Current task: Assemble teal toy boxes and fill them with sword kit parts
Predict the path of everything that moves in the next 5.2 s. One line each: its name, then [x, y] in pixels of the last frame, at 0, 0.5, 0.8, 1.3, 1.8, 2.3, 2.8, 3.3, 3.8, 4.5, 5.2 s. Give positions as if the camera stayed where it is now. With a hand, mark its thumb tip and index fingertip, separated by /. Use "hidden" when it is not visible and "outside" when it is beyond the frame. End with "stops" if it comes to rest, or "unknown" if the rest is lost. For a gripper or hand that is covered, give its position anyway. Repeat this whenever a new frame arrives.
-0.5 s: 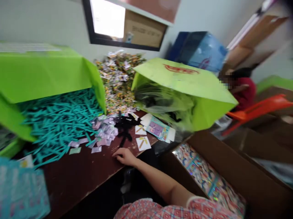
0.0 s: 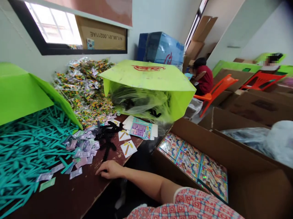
black smartphone: hidden outside [80, 209] outside outside outside hidden hidden hidden hidden hidden
teal toy box: [141, 128] [141, 128] [141, 128] [141, 128] [141, 128] [141, 128] [141, 128] [141, 128] [141, 128] [137, 127] [89, 206]
right hand: [101, 174]/[95, 176] [102, 175]/[97, 177] [87, 196]/[72, 185] [94, 203]/[80, 202] [94, 202]/[81, 198] [102, 191]/[94, 192] [124, 157]/[125, 154] [117, 161]/[116, 157] [139, 138]/[141, 132] [143, 119]/[141, 119] [90, 197]/[91, 180]

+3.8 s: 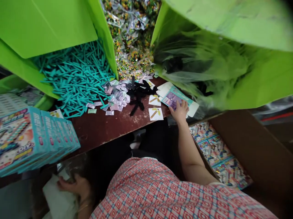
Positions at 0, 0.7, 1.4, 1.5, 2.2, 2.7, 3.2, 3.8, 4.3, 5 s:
teal toy box: [176, 99] [175, 95] [119, 137] [119, 142] [112, 154] [115, 154] [114, 156] [102, 138] [105, 135] [98, 144]
left hand: [85, 168]/[68, 164] [134, 138]/[136, 135] [111, 140]/[106, 129] [107, 137]/[87, 127] [90, 146]/[96, 138] [97, 142]/[96, 129] [94, 149]/[104, 146] [62, 153]/[66, 141] [125, 147]/[119, 134] [85, 151]/[94, 142]
right hand: [170, 107]/[175, 102] [190, 86]/[186, 86] [122, 133]/[122, 122] [123, 135]/[123, 134] [116, 136]/[118, 141] [109, 136]/[106, 137] [114, 145]/[106, 142] [114, 149]/[111, 136] [133, 116]/[131, 113] [160, 116]/[158, 115]

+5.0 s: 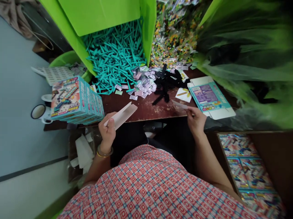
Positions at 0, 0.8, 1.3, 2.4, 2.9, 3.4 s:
teal toy box: [122, 116] [118, 117] [115, 116] [121, 104] stops
white sword picture card: [181, 107] [118, 118] hidden hidden hidden hidden
black plastic sword piece: hidden hidden hidden [167, 89] [132, 102] [134, 97]
left hand: [112, 117]/[118, 115] [107, 117]/[116, 114] [102, 121]/[109, 116] [137, 108]/[137, 105] [134, 97]/[133, 103] [137, 91]/[136, 93]
right hand: [188, 109]/[185, 108] [121, 119]/[119, 119] [131, 118]/[130, 109] [167, 88]/[165, 82] [187, 46]/[189, 45] [147, 85]/[149, 83]

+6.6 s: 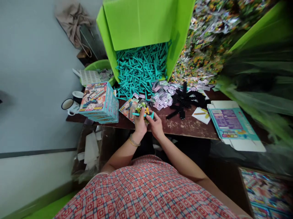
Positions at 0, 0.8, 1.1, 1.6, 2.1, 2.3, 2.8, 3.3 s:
teal toy box: [133, 111] [135, 121] [137, 125] [138, 119] [141, 109] [141, 111] stops
black plastic sword piece: [148, 105] [154, 113] [139, 127] [140, 118] [140, 111] hidden hidden hidden
clear bag of colorful bricks: [145, 109] [155, 118] [143, 129] hidden hidden hidden hidden hidden
teal plastic stick: [144, 115] [162, 123] [152, 131] hidden hidden hidden hidden hidden
left hand: [142, 106]/[142, 106] [125, 123]/[132, 117] [131, 117]/[128, 120] [129, 111]/[131, 115] [123, 103]/[130, 104] [130, 107]/[132, 101] [132, 106]/[135, 104] [130, 115]/[132, 109]
right hand: [146, 116]/[148, 110] [164, 124]/[163, 114] [153, 131]/[143, 128] [137, 129]/[133, 122] unknown

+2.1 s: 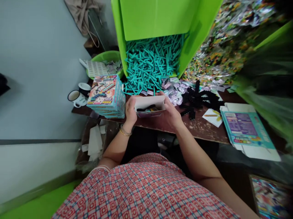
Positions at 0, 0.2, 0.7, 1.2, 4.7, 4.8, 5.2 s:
teal toy box: [150, 106] [149, 108] [147, 109] [149, 110] [101, 83] stops
teal toy box: [247, 130] [247, 130] [247, 130] [247, 130] [175, 124] [169, 130] [167, 117]
left hand: [133, 99]/[140, 100] [139, 103]/[141, 97] [141, 103]/[144, 100] [139, 112]/[141, 105] [159, 116]/[166, 112] unknown

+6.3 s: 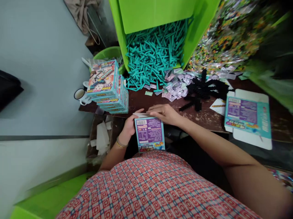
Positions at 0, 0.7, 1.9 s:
teal toy box: [150, 133] [149, 132] [150, 99]
left hand: [139, 116]/[143, 111] [135, 118]/[138, 116] [158, 118]/[155, 104]
right hand: [149, 111]/[145, 113] [151, 120]/[145, 116] [165, 101]/[161, 98]

